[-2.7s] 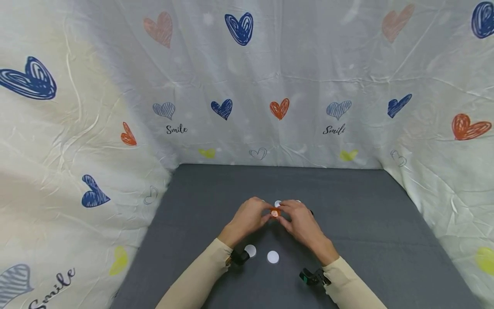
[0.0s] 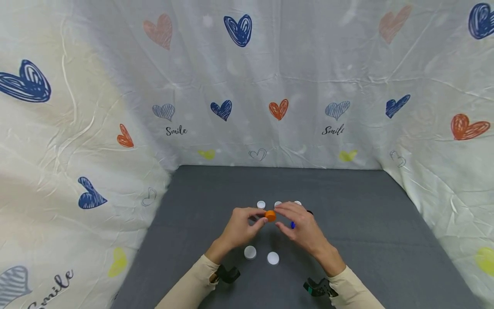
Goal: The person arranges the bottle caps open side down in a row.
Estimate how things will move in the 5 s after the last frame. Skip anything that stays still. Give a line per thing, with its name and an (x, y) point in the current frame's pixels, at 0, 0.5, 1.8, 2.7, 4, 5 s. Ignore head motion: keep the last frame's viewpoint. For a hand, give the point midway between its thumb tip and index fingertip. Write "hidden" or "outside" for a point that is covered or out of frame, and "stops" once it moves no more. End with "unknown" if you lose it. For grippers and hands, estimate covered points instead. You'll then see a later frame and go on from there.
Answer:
orange bottle cap: (270, 215) (271, 221) (288, 232) (296, 258) stops
left hand: (266, 218) (268, 222) (284, 233) (291, 259) (284, 229) (290, 223)
right hand: (273, 218) (272, 221) (288, 233) (297, 259) (303, 232) (300, 222)

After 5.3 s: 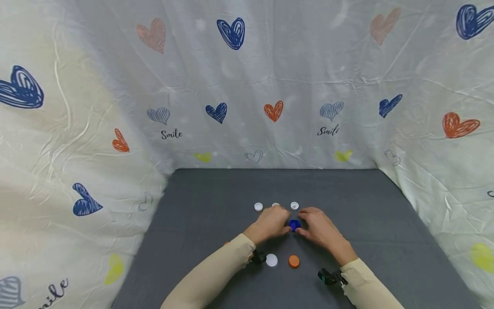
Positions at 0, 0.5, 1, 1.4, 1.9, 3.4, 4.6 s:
blue bottle cap: (294, 225) (294, 226) (295, 226) (295, 225) (294, 223) (276, 215) (275, 215)
left hand: (288, 225) (287, 229) (287, 227) (287, 226) (287, 225) (270, 217) (269, 215)
right hand: (296, 223) (296, 227) (296, 227) (296, 227) (295, 224) (276, 218) (275, 217)

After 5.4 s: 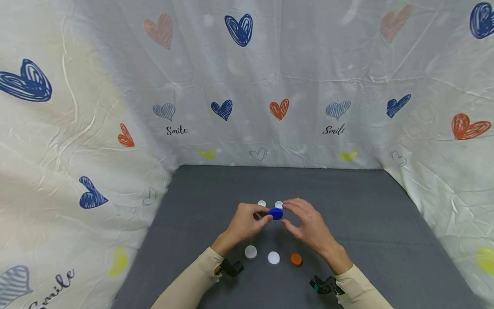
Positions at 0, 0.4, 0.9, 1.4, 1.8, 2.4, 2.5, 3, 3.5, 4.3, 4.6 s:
blue bottle cap: (276, 214) (277, 216) (278, 217) (280, 218) (282, 218) (298, 229) (299, 232) (303, 242) (303, 246) stops
left hand: (271, 216) (271, 219) (272, 218) (276, 218) (278, 218) (294, 230) (295, 233) (297, 244) (297, 246) (279, 218) (269, 208)
right hand: (281, 215) (278, 218) (279, 219) (280, 220) (282, 220) (297, 231) (298, 234) (303, 244) (302, 246) (289, 218) (281, 210)

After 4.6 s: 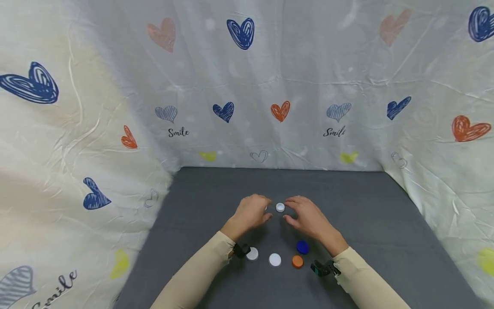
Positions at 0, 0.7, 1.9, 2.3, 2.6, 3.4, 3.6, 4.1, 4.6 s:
left hand: (270, 210) (258, 204) (256, 208) (258, 208) (257, 209) (260, 202) (261, 203) (262, 210) (263, 216)
right hand: (282, 212) (269, 206) (266, 210) (265, 210) (265, 210) (265, 203) (266, 204) (266, 210) (267, 216)

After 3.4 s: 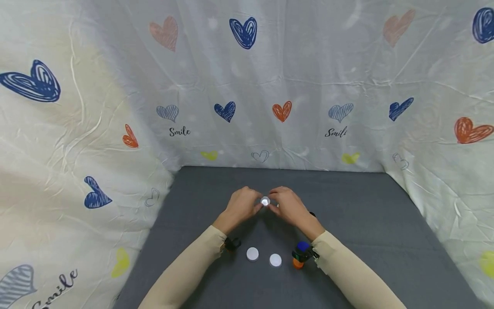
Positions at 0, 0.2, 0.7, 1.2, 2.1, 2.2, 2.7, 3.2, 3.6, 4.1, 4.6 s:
white bottle cap with green logo: (265, 201) (266, 202) (267, 209) (268, 215) (270, 212) (269, 212) (268, 211) (269, 214) (270, 213) (254, 210) (238, 214)
left hand: (261, 202) (262, 203) (263, 210) (264, 216) (264, 213) (264, 214) (265, 214) (265, 218) (265, 215) (250, 212) (234, 217)
right hand: (266, 203) (267, 205) (267, 211) (268, 216) (269, 214) (269, 214) (271, 213) (270, 216) (269, 216) (254, 213) (238, 217)

